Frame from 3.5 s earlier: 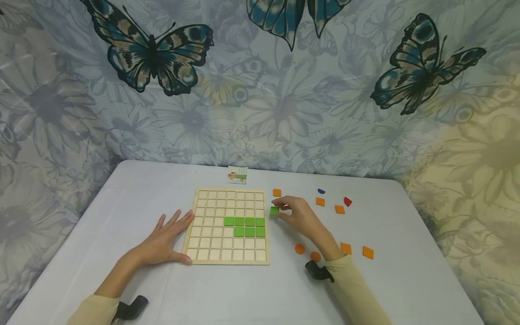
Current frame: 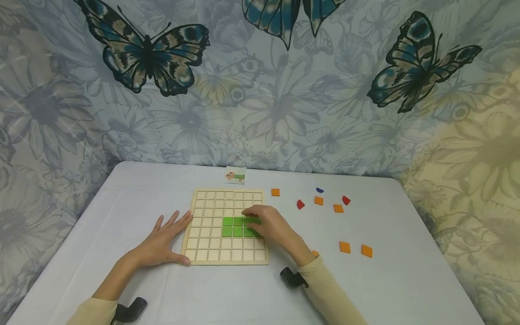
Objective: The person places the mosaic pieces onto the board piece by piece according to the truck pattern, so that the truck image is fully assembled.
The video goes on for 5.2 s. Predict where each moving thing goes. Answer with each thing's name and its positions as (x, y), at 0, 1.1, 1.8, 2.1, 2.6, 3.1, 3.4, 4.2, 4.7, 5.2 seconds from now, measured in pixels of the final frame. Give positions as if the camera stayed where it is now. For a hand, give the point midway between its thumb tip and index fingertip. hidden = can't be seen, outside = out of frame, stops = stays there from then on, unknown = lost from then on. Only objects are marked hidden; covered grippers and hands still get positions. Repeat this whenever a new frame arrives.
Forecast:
orange square tile: (275, 192) (275, 192) (275, 192) (275, 192) (275, 193) (272, 194) (267, 196) (246, 206) (233, 213) (227, 218)
right hand: (251, 221) (285, 196) (285, 191) (283, 191) (283, 193) (280, 194) (274, 197) (253, 207) (240, 214) (233, 219)

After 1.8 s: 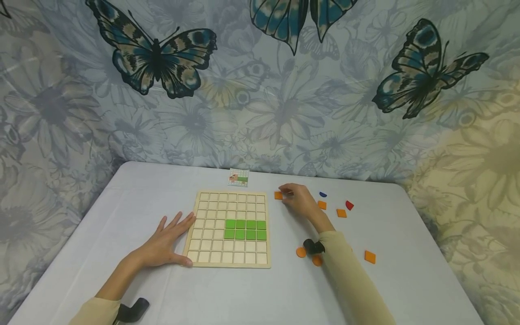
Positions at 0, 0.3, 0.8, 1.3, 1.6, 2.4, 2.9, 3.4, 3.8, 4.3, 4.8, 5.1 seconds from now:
orange square tile: (279, 195) (278, 195) (279, 196) (276, 197) (270, 199) (249, 208) (236, 216) (231, 220) (226, 222) (223, 222) stops
right hand: (288, 195) (287, 194) (287, 196) (283, 197) (278, 200) (256, 210) (243, 216) (237, 221) (232, 222) (229, 223) stops

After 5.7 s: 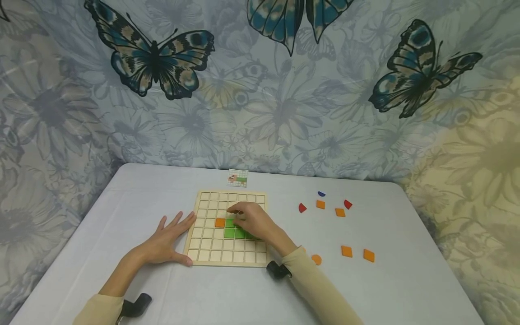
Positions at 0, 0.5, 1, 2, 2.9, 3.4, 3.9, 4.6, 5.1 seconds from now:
orange square tile: (320, 204) (320, 204) (320, 204) (320, 204) (319, 205) (315, 203) (302, 200) (289, 202) (276, 203)
right hand: (237, 217) (260, 205) (285, 198) (326, 202) (327, 204) (322, 202) (311, 200) (295, 201) (283, 203)

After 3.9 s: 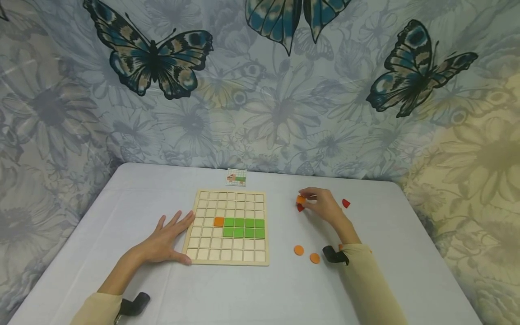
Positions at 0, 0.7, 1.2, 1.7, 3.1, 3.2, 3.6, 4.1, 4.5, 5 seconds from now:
orange square tile: (301, 200) (287, 201) (275, 203) (264, 205) (236, 211) (234, 211) (224, 212) (221, 213) stops
right hand: (309, 199) (293, 201) (282, 202) (269, 205) (240, 210) (238, 210) (229, 210) (227, 211) (226, 211) (230, 208)

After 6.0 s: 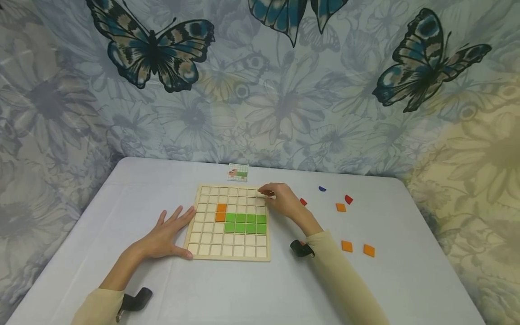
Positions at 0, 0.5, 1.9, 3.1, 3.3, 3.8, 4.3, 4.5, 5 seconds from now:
red quarter-circle tile: (304, 201) hidden (302, 204) (291, 203) (289, 201) (276, 199) (264, 200) (259, 201) (250, 203)
right hand: (269, 196) (290, 196) (309, 203) (299, 201) (295, 200) (283, 198) (270, 199) (265, 200) (256, 203)

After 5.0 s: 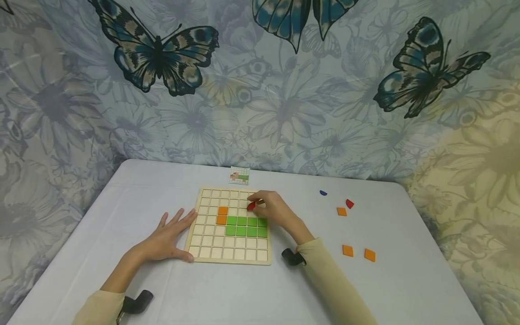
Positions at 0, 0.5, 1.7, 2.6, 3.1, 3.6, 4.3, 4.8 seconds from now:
red quarter-circle tile: (251, 206) (247, 206) (220, 206) (214, 209) stops
right hand: (257, 206) (253, 205) (227, 206) (219, 209) (220, 208) (236, 204) (276, 196) (306, 194)

